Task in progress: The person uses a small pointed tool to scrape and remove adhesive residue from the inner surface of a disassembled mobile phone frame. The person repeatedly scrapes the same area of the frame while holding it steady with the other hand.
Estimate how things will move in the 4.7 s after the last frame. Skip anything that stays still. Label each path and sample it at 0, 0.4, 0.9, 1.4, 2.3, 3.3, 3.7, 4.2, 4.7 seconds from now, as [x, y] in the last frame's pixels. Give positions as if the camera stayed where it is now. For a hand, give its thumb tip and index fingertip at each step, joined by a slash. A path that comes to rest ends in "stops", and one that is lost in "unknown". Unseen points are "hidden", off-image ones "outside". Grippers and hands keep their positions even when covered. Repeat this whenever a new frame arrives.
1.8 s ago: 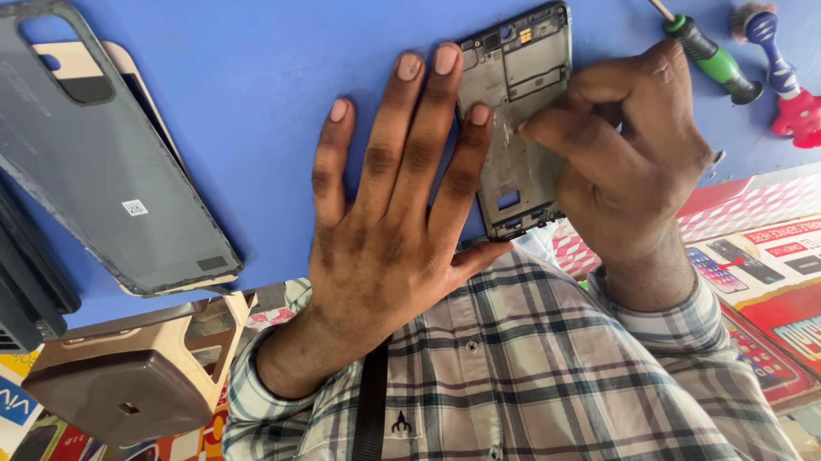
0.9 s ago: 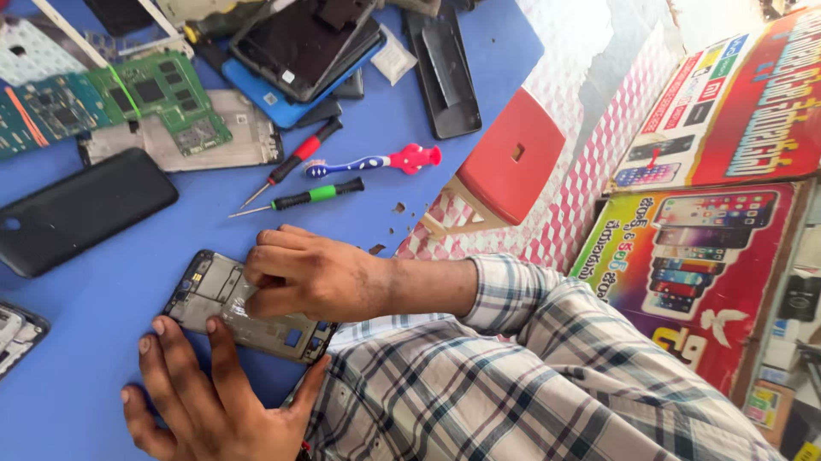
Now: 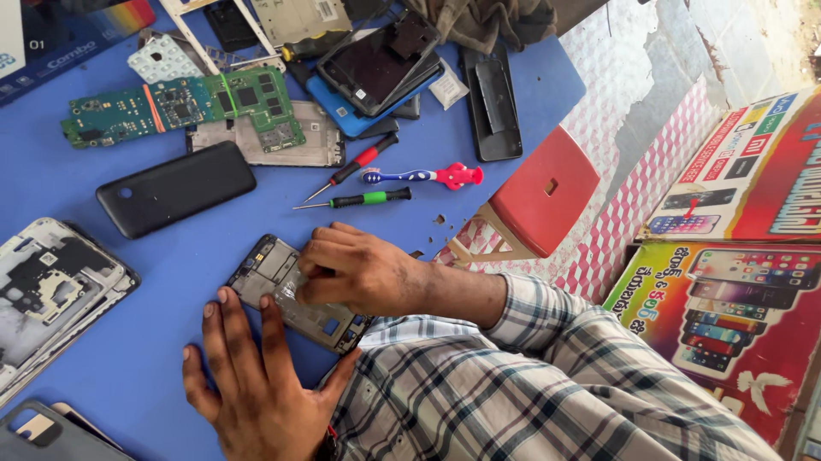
small pointed scraping tool: hidden hidden [300, 294] [299, 291] [292, 281] [296, 290] [287, 282] [286, 282] [293, 290]
right hand: [326, 299]/[307, 298] [324, 286]/[297, 288] [316, 273]/[298, 288] [313, 267]/[291, 280] [310, 265]/[285, 275] stops

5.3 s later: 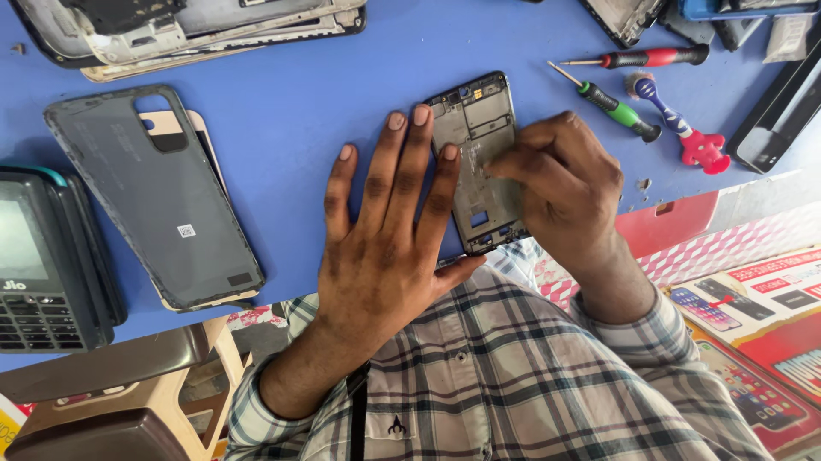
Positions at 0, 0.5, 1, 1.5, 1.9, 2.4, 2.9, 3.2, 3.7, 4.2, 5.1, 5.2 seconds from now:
small pointed scraping tool: [485, 170] [484, 157] [487, 161] [487, 170] [486, 175] [490, 163] [489, 170] [487, 177] [477, 177] [479, 170] [480, 170] [480, 188]
right hand: [520, 159]/[498, 155] [519, 154]/[499, 153] [521, 153]/[499, 155] [521, 160]/[499, 161] [523, 163]/[501, 162] [524, 158]/[501, 155] [527, 163]/[502, 158] [527, 166]/[501, 163] [519, 165]/[493, 164] [515, 156]/[491, 154] [509, 163]/[490, 163] [503, 170]/[486, 171]

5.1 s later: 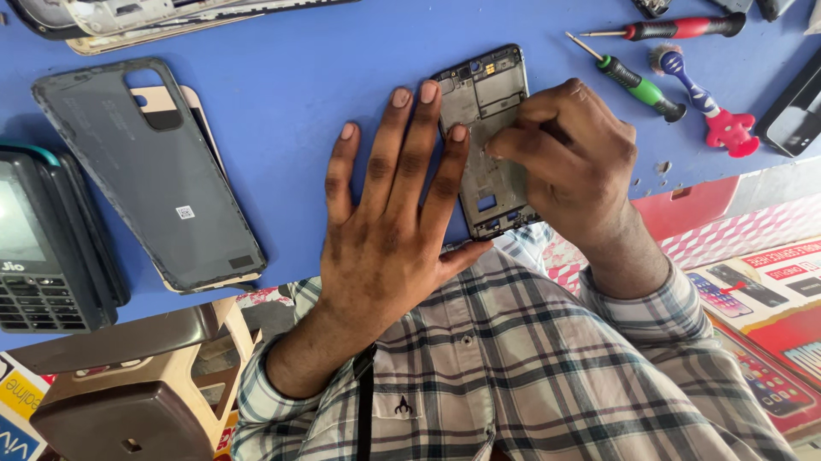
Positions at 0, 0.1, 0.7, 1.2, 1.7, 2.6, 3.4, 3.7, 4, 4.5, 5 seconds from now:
small pointed scraping tool: [486, 151] [486, 170] [489, 167] [487, 152] [485, 151] [489, 129] [483, 156] [486, 150] [487, 154] [485, 150] [488, 159]
left hand: [490, 243]/[456, 133] [491, 244]/[456, 133] [492, 243]/[456, 132] [488, 243]/[457, 130] [485, 242]/[453, 133] [486, 243]/[454, 134] [483, 242]/[454, 133] [484, 242]/[454, 134] [483, 241]/[455, 135] [476, 242]/[455, 128] [469, 239]/[453, 138]
right hand: [517, 144]/[497, 143] [511, 151]/[492, 152] [515, 151]/[499, 147] [520, 143]/[500, 138] [523, 131]/[502, 139] [530, 127]/[504, 131] [513, 145]/[494, 155] [516, 144]/[497, 151] [518, 154]/[498, 157] [527, 139]/[501, 146] [527, 135]/[505, 144]

